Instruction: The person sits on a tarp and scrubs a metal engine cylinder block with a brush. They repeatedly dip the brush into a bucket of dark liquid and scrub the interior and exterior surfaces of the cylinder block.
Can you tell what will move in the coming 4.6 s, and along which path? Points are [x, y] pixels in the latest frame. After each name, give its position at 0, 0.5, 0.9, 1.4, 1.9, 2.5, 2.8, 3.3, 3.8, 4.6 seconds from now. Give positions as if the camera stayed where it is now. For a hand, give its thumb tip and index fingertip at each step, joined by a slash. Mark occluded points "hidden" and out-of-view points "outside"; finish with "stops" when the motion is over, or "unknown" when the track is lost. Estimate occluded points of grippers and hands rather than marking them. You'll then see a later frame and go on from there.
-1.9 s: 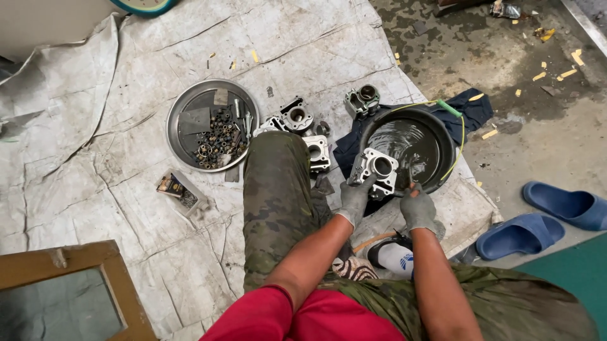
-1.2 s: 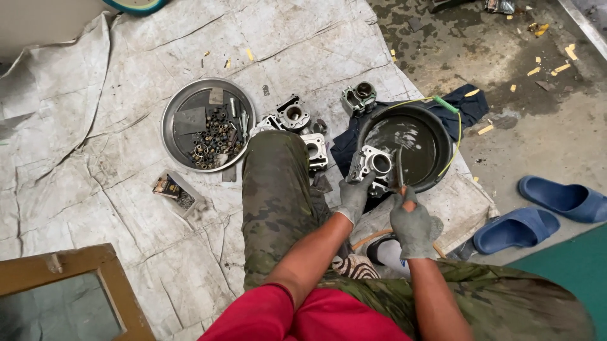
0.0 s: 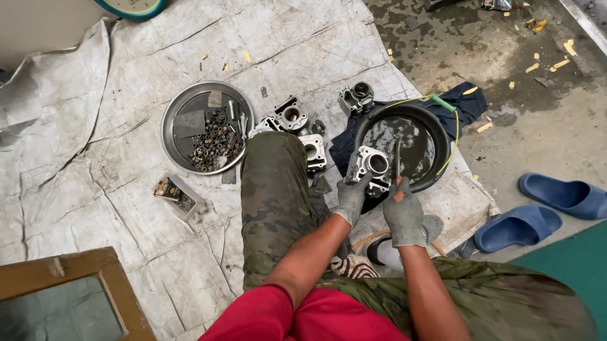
scrub brush with orange handle: [398, 164] [395, 167] [399, 162] [397, 168] [405, 174] [396, 173] [396, 166] [392, 176] [400, 164] [391, 172]
right hand: [393, 187]/[402, 179] [391, 189]/[400, 181] [396, 184]/[404, 178] [394, 190]/[401, 186] [403, 183]/[408, 182] [392, 198]/[403, 187] [387, 189]/[399, 181] [386, 192]/[398, 181] [391, 185]/[400, 177] [384, 195]/[391, 187]

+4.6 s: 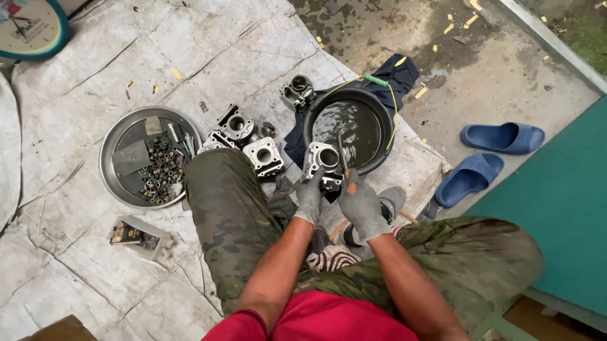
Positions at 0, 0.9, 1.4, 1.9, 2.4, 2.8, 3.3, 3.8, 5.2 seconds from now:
scrub brush with orange handle: [343, 158] [357, 147] [345, 166] [348, 153] [344, 160] [344, 168] [358, 158] [351, 154] [346, 158]
right hand: [341, 182]/[348, 173] [361, 165]/[366, 158] [345, 191]/[352, 180] [345, 172]/[351, 165] [336, 187]/[344, 175] [343, 193]/[351, 179] [358, 163]/[360, 161] [351, 174]/[358, 164] [346, 180]/[352, 173]

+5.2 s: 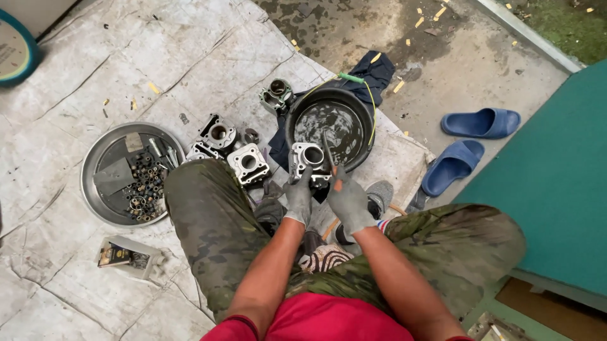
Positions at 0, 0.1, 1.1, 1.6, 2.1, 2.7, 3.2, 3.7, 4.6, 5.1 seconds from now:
scrub brush with orange handle: [330, 156] [337, 144] [331, 148] [328, 161] [334, 144] [346, 151] [335, 156] [330, 153] [330, 164] [344, 144]
right hand: [332, 178]/[338, 170] [338, 162]/[343, 156] [328, 177]/[336, 165] [325, 186]/[333, 170] [333, 167]/[340, 155] [347, 160]/[351, 155] [338, 181]/[345, 165] [330, 174]/[339, 162] [330, 176]/[338, 161] [347, 161]/[347, 152]

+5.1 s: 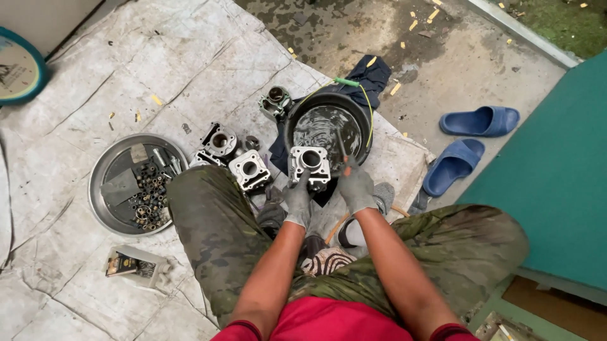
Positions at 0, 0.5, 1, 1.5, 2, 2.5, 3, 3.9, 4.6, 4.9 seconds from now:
scrub brush with orange handle: [342, 148] [339, 152] [333, 152] [330, 161] [337, 146] [339, 150] [336, 157] [335, 147] [347, 153] [341, 145]
right hand: [346, 165]/[346, 156] [346, 164]/[347, 161] [334, 174]/[339, 162] [332, 184]/[338, 174] [341, 165]/[344, 155] [345, 161]/[348, 161] [336, 185]/[344, 171] [335, 167]/[341, 156] [349, 164]/[352, 160] [346, 161]/[348, 158]

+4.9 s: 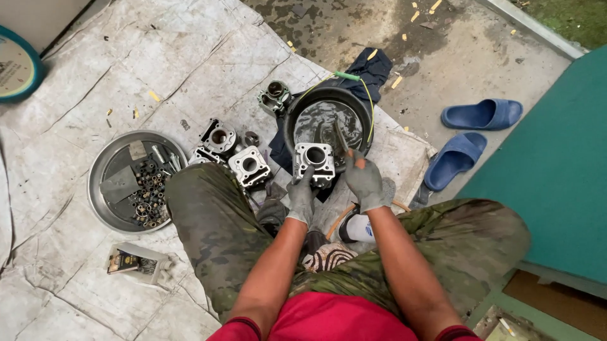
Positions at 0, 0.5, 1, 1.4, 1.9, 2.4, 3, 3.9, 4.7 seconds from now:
scrub brush with orange handle: [343, 140] [334, 161] [334, 156] [334, 155] [332, 169] [347, 150] [332, 151] [331, 165] [339, 149]
right hand: [348, 156]/[350, 154] [336, 182]/[342, 170] [335, 180]/[343, 166] [332, 180]/[340, 165] [330, 198]/[339, 179] [350, 163]/[352, 157] [335, 173]/[337, 165] [332, 190]/[339, 174] [340, 171]/[346, 164]

